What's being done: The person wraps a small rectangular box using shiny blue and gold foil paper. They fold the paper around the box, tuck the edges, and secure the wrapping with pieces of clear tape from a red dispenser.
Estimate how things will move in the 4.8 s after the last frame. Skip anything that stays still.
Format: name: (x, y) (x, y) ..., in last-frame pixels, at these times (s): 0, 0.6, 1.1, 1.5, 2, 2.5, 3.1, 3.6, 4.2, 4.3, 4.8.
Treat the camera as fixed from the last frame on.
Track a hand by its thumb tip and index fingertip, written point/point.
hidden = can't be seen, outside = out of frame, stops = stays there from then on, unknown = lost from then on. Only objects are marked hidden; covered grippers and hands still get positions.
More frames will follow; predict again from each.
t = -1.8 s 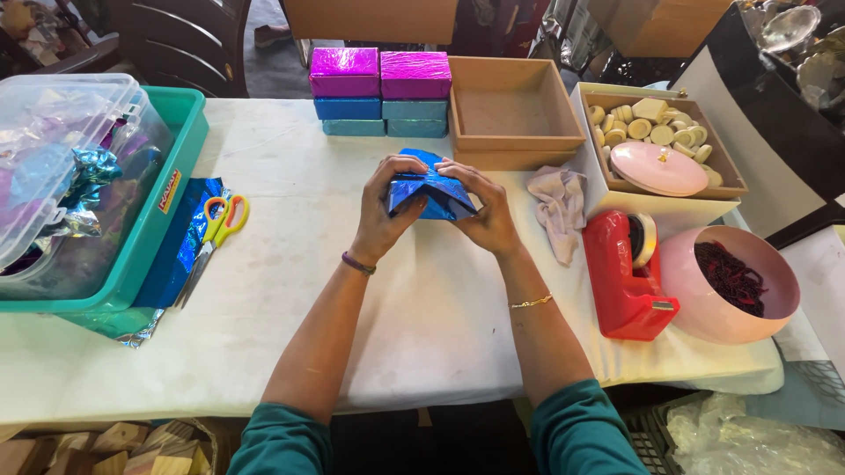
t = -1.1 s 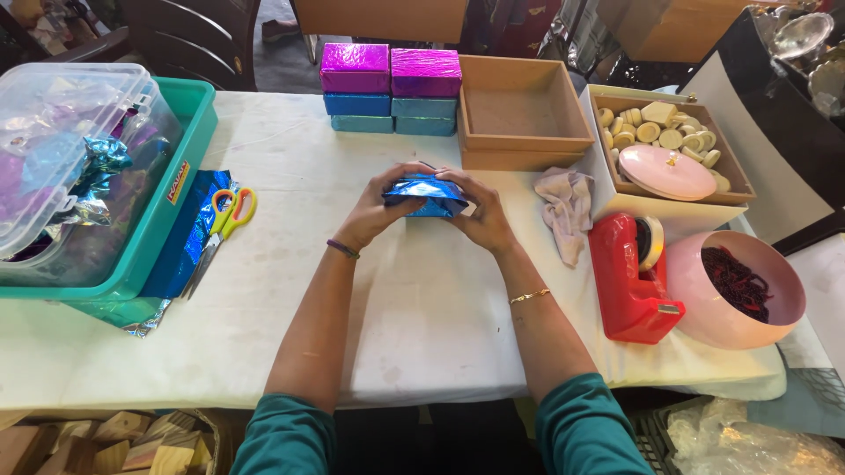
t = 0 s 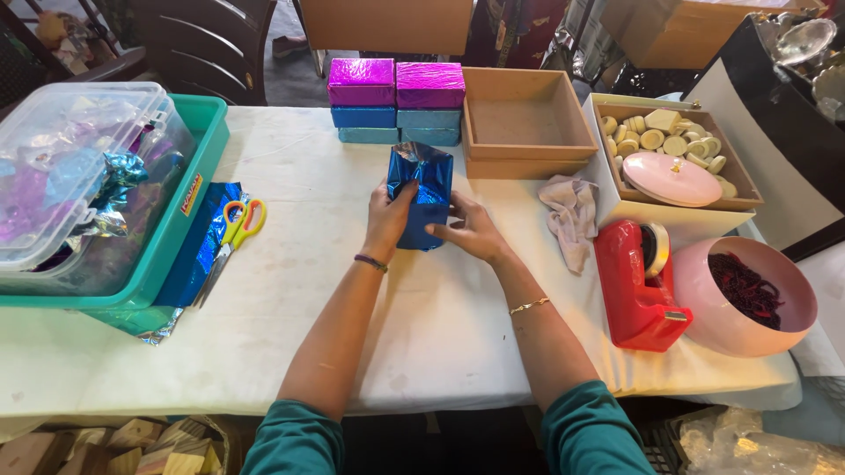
left hand: (417, 184)/(417, 183) (416, 182)/(416, 174) (415, 178)/(377, 130) (408, 162)/(355, 122) (402, 207)/(376, 172) (411, 205)/(402, 178) (416, 208)/(405, 181) (416, 208)/(411, 190) (413, 204)/(415, 194) (415, 205)/(415, 194) (418, 178)/(421, 172)
right hand: (429, 227)/(433, 199) (426, 189)/(451, 162) (423, 194)/(447, 169) (422, 195)/(446, 172) (424, 194)/(437, 181) (427, 198)/(437, 182) (424, 180)/(447, 131) (424, 199)/(466, 141) (430, 196)/(455, 160) stops

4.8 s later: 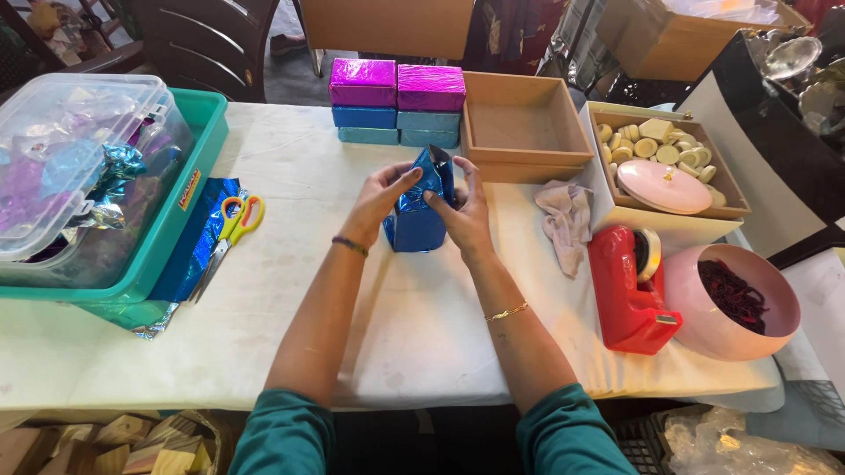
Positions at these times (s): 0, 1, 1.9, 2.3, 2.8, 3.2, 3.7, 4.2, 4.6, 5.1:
left hand: (416, 173)/(419, 168) (414, 180)/(406, 159) (428, 205)/(424, 197) (428, 205)/(431, 190) (431, 203)/(390, 153) (432, 204)/(407, 172) (429, 208)/(433, 195) (425, 207)/(426, 177) (424, 172)/(404, 139) (435, 179)/(437, 175)
right hand: (426, 194)/(454, 158) (429, 193)/(458, 159) (434, 195)/(462, 180) (436, 194)/(462, 183) (435, 194)/(457, 200) (448, 196)/(461, 194) (441, 197)/(452, 197) (440, 204)/(436, 203) (441, 203)/(435, 203) (431, 215)/(436, 202)

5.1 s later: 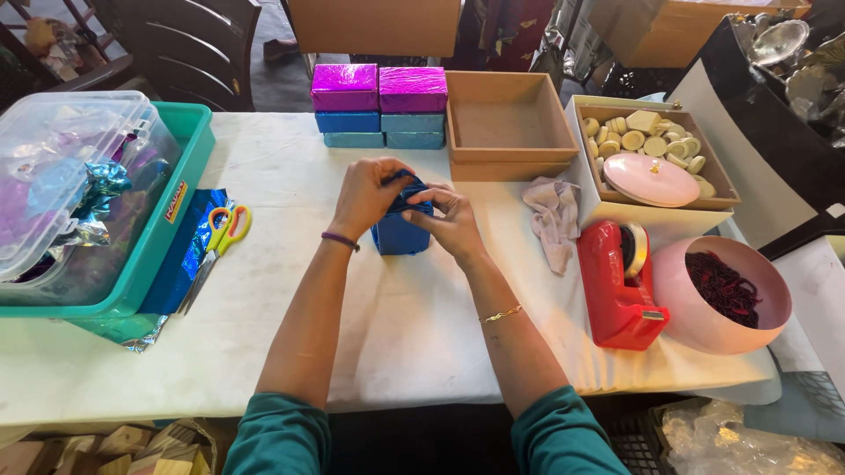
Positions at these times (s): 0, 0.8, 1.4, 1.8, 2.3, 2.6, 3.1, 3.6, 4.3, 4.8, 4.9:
box wrapped in shiny blue foil: (401, 216) (402, 210) (403, 208) (406, 207) (406, 198) (423, 204) (417, 209) stops
left hand: (407, 181)/(410, 176) (389, 190)/(373, 153) (400, 195)/(394, 177) (409, 198)/(393, 180) (409, 191)/(401, 181) (418, 199)/(409, 190) (416, 202)/(406, 196) (413, 193)/(406, 188) (402, 188)/(401, 184) (401, 190)/(377, 161) (405, 193)/(380, 158)
right hand: (405, 217)/(411, 204) (404, 213)/(431, 191) (418, 205)/(434, 177) (416, 199)/(432, 180) (527, 390)/(467, 344) unknown

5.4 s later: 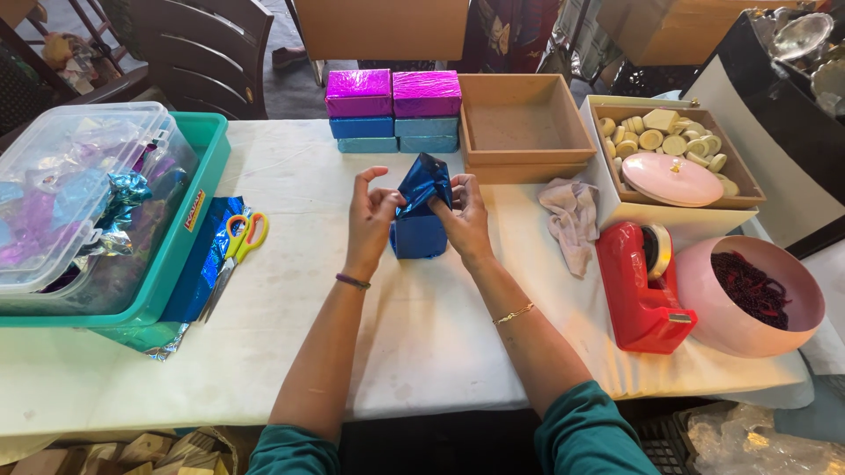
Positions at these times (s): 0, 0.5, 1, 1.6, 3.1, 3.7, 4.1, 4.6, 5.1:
left hand: (400, 199)/(384, 170) (414, 209)/(394, 176) (424, 205)/(405, 182) (407, 200)/(395, 175) (425, 210)/(429, 192) stops
right hand: (428, 197)/(447, 187) (429, 197)/(448, 186) (437, 192)/(453, 173) (435, 195)/(457, 169) (439, 194)/(456, 189) (447, 186)/(467, 162) (454, 165)/(478, 132) (440, 204)/(444, 199) (441, 199)/(446, 195)

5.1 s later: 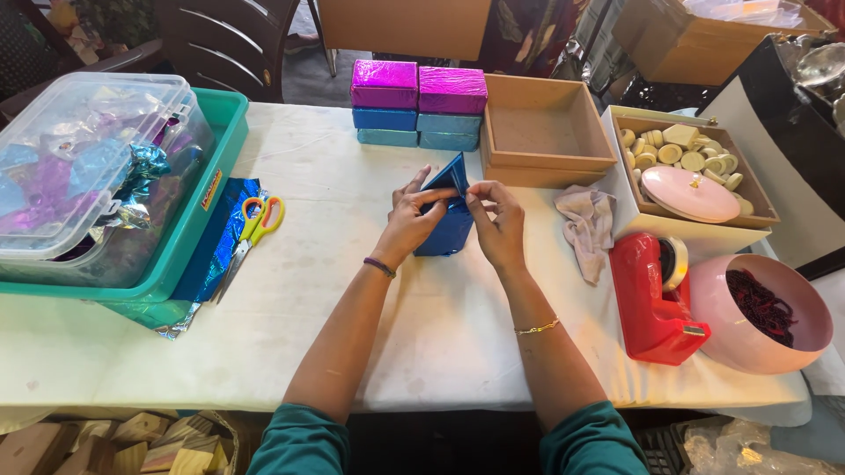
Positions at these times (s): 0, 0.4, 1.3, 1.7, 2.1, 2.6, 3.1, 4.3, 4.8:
left hand: (444, 206)/(456, 192) (445, 206)/(457, 191) (445, 207)/(458, 190) (445, 208)/(457, 190) (446, 207)/(448, 190) (430, 165)/(423, 142) (458, 171)/(456, 164) (447, 215)/(456, 194) (449, 203)/(449, 185)
right hand: (467, 196)/(471, 192) (460, 199)/(485, 185) (460, 197)/(488, 170) (463, 200)/(495, 178) (464, 204)/(477, 182) (450, 210)/(471, 194) (450, 216)/(473, 195) (452, 216)/(473, 197) (464, 202)/(471, 186)

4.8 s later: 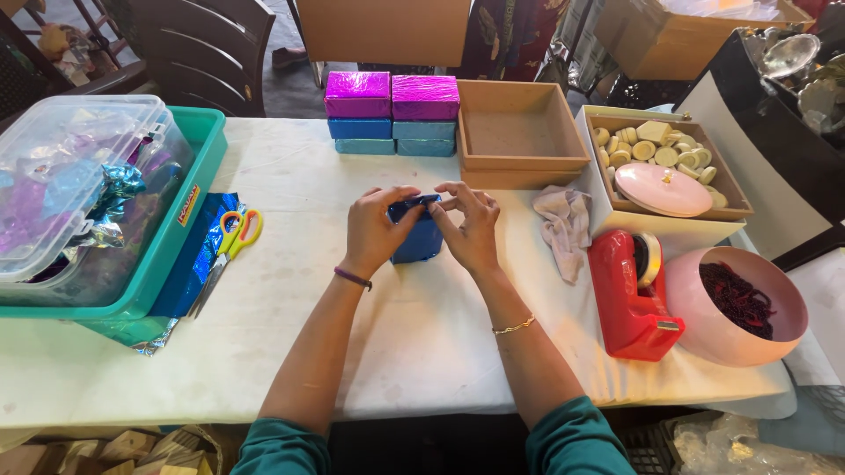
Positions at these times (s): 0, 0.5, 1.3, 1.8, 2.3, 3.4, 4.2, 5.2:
left hand: (417, 207)/(416, 190) (408, 200)/(413, 191) (409, 199)/(416, 196) (419, 204)/(418, 185) (413, 201)/(415, 195) (414, 210)/(420, 202) stops
right hand: (432, 206)/(438, 189) (430, 198)/(431, 187) (433, 196)/(432, 192) (429, 201)/(435, 194) (428, 220)/(438, 182) (424, 224)/(425, 213) (424, 219)/(432, 205) (432, 216)/(434, 200)

